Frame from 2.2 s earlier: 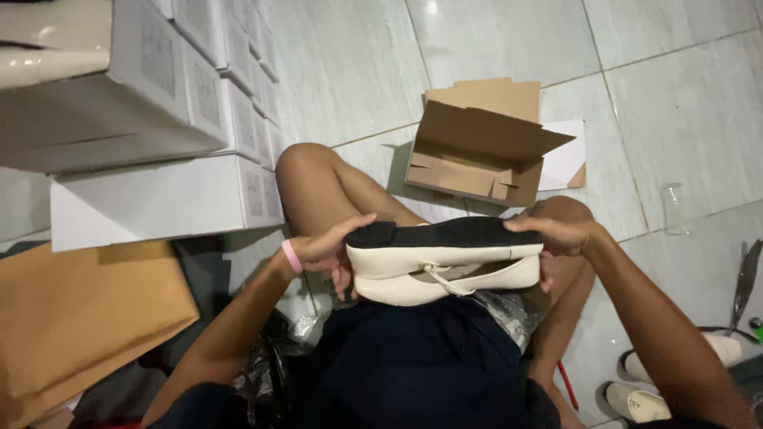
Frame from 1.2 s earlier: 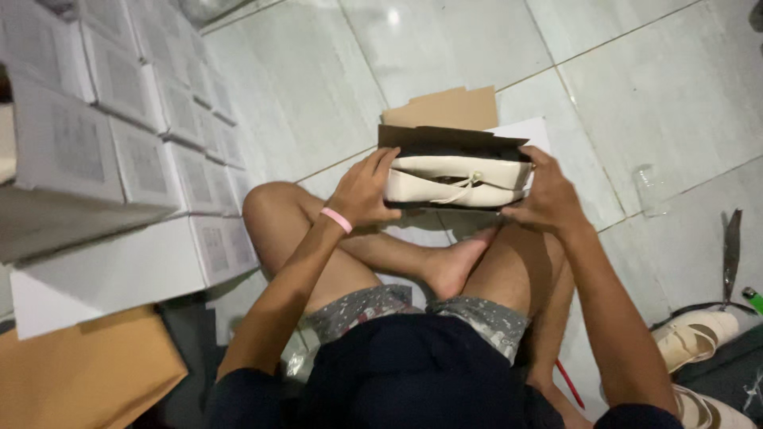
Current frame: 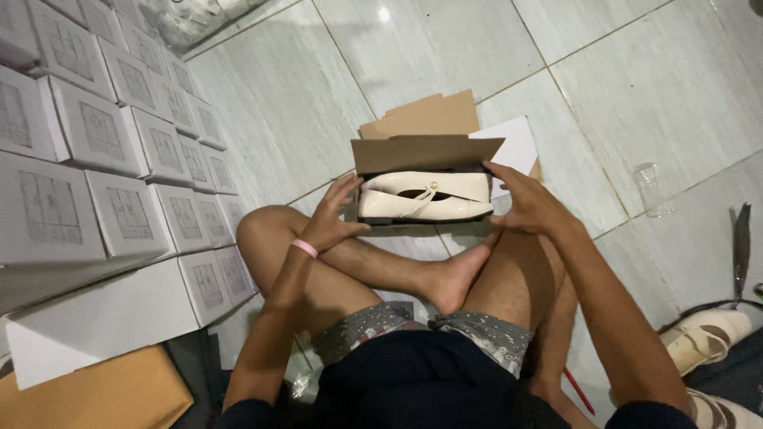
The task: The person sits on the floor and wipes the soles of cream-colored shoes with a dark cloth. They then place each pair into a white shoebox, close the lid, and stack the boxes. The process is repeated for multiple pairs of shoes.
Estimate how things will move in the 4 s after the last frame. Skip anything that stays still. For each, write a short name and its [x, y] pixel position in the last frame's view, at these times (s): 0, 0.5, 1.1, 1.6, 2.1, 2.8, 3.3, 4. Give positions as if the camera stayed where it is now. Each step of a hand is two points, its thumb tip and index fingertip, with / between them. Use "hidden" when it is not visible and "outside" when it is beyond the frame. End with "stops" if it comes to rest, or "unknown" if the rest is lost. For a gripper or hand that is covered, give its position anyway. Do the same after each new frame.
left hand: [368, 230]/[363, 177] [371, 225]/[375, 183] [364, 220]/[369, 177] [361, 222]/[369, 179] [360, 216]/[365, 177] [367, 213]/[364, 175] [376, 215]/[363, 165] [379, 213]/[358, 170]
right hand: [489, 222]/[484, 160] [487, 214]/[481, 164] [483, 219]/[478, 164] [483, 221]/[477, 169] [480, 214]/[475, 167] [485, 210]/[486, 169] [481, 212]/[485, 173] [460, 202]/[480, 170]

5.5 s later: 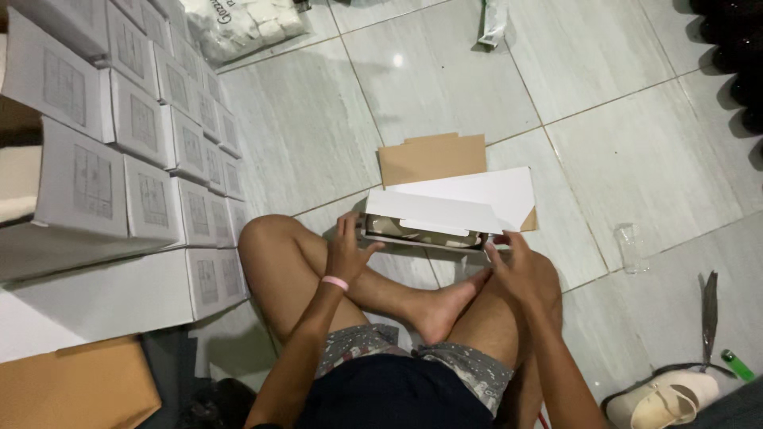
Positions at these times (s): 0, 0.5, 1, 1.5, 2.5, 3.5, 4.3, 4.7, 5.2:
left hand: [382, 244]/[359, 211] [374, 241]/[375, 211] [371, 252]/[376, 222] [374, 252]/[368, 231] [377, 229]/[375, 226] [390, 241]/[372, 220] [388, 245]/[408, 230] [405, 240]/[411, 231] [399, 245]/[411, 242]
right hand: [485, 246]/[505, 228] [486, 259]/[498, 234] [484, 256]/[494, 231] [484, 256]/[489, 239] [484, 246]/[493, 224] [432, 234]/[418, 207] [454, 251]/[439, 227] [461, 253]/[446, 230] [457, 252]/[443, 232]

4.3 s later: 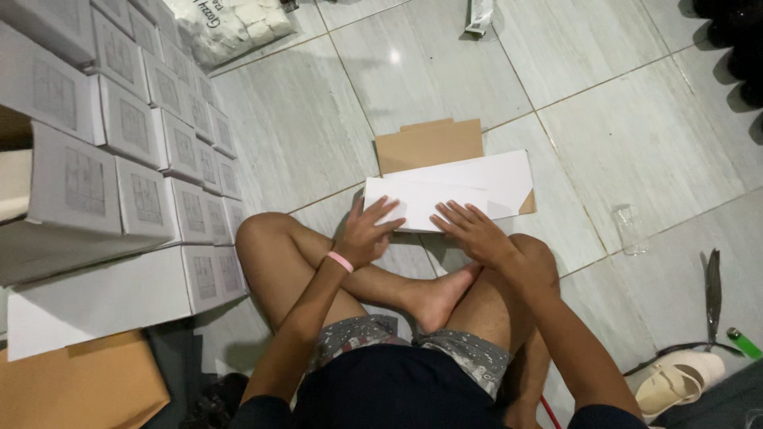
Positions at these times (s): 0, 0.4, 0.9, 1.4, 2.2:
white shoebox with brown interior: [424, 207] [429, 206] [427, 206] [429, 207] [435, 194]
left hand: [385, 235]/[404, 220] [401, 229]/[407, 221] [397, 235]/[408, 231] [392, 229]/[397, 212] [398, 215]/[410, 203]
right hand: [451, 238]/[435, 215] [458, 240]/[442, 218] [454, 239]/[439, 220] [464, 247]/[442, 227] [460, 231]/[444, 211]

